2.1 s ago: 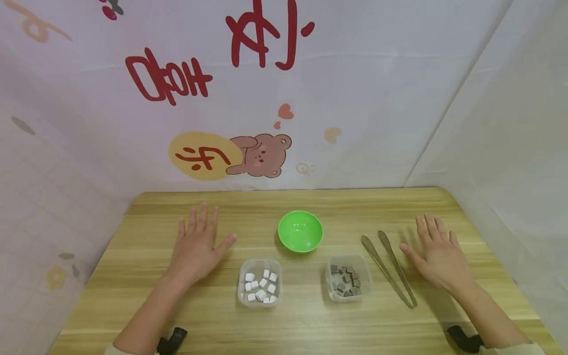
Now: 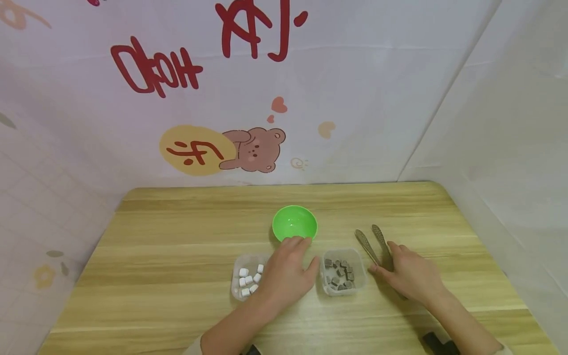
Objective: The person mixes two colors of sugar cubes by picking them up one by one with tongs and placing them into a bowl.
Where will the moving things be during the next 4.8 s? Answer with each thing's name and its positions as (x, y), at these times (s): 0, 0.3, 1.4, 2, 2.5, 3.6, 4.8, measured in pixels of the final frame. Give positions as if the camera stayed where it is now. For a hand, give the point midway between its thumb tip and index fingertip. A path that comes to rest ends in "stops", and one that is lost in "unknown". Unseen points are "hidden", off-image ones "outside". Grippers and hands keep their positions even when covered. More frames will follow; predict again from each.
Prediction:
metal tongs: (383, 259) (383, 260) (387, 256) (401, 241) (409, 239) (386, 258) (359, 264)
left hand: (316, 250) (327, 256) stops
right hand: (383, 256) (384, 258) (389, 259) (406, 249) (414, 245) (391, 261) (366, 269)

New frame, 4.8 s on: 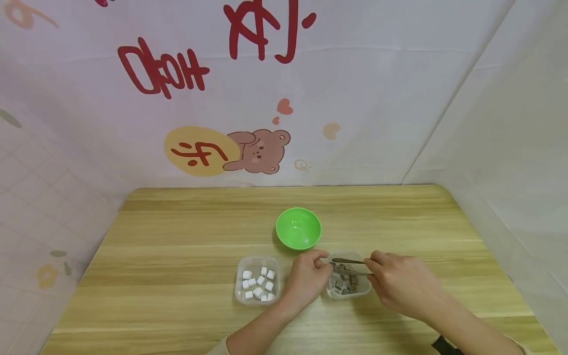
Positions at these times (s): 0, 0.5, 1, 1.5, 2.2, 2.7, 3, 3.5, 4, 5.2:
metal tongs: (364, 268) (361, 268) (370, 265) (372, 245) (344, 234) (361, 233) (373, 239) (382, 251) (376, 262) (357, 266)
brown sugar cube: hidden hidden (339, 261) (337, 239) (315, 230) (290, 231) stops
right hand: (371, 273) (369, 273) (380, 270) (379, 251) (351, 239) (368, 238) (381, 244) (388, 254) (385, 265) (367, 271)

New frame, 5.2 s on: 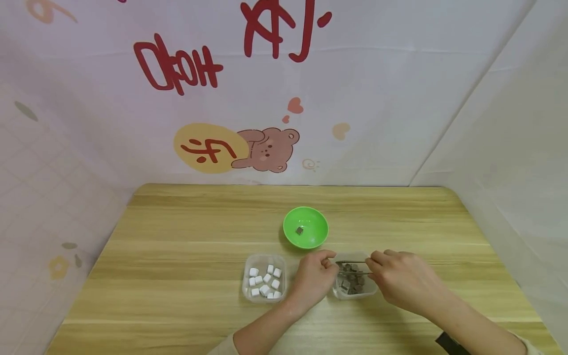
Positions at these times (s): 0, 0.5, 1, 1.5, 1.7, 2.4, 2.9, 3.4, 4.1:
metal tongs: (365, 267) (365, 266) (377, 263) (377, 245) (366, 238) (358, 234) (377, 241) (385, 256) (379, 269)
brown sugar cube: hidden hidden (346, 260) (344, 238) (336, 230) (300, 233) stops
right hand: (375, 272) (373, 270) (387, 268) (386, 252) (375, 243) (365, 239) (385, 246) (393, 261) (387, 273)

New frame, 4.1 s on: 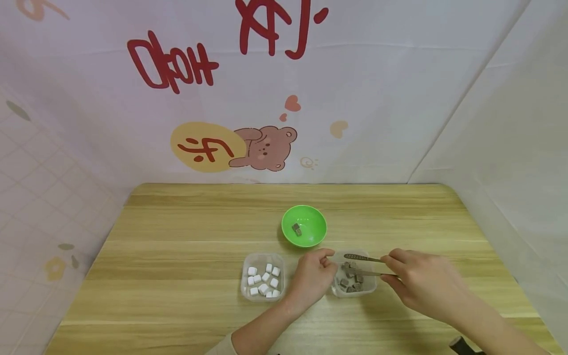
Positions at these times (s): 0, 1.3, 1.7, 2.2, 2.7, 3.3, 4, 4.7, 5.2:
metal tongs: (377, 267) (368, 266) (368, 265) (381, 260) (373, 238) (349, 232) (377, 239) (388, 258) (381, 261)
brown sugar cube: hidden hidden hidden (349, 256) (337, 230) (317, 228) (300, 230) stops
right hand: (386, 271) (382, 276) (380, 272) (390, 267) (381, 244) (358, 236) (382, 242) (394, 261) (386, 266)

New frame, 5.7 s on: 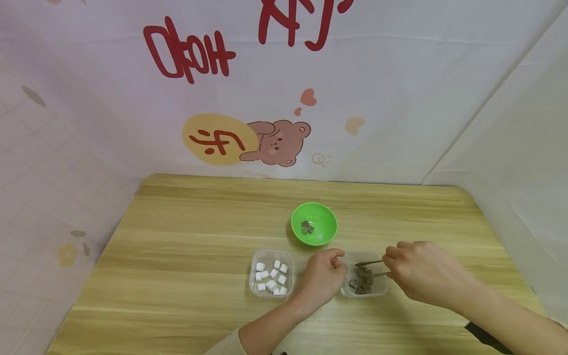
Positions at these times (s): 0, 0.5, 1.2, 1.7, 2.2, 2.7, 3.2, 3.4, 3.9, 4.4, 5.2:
metal tongs: (384, 267) (386, 267) (400, 259) (389, 241) (366, 229) (369, 229) (393, 241) (402, 249) (410, 263) (402, 269) (385, 270)
brown sugar cube: hidden (362, 268) (364, 258) (350, 234) (334, 224) (311, 235) stops
right hand: (398, 275) (394, 272) (410, 266) (397, 246) (373, 233) (375, 233) (400, 245) (408, 254) (417, 268) (412, 275) (407, 279)

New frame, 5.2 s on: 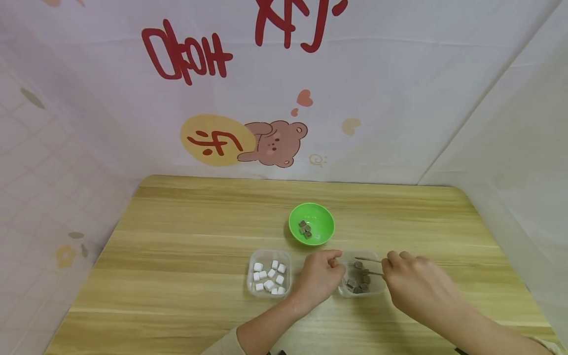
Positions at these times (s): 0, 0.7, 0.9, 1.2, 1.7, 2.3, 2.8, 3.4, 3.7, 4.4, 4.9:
metal tongs: (381, 268) (379, 268) (379, 268) (381, 270) (379, 268) (380, 268) (387, 267) (389, 246) (369, 233) (371, 225) (394, 235)
brown sugar cube: hidden hidden hidden hidden hidden (356, 268) (354, 264) (350, 238) (335, 227) (313, 225) (313, 225)
right hand: (403, 276) (400, 279) (400, 277) (396, 278) (399, 276) (395, 276) (391, 271) (398, 252) (373, 237) (377, 227) (399, 237)

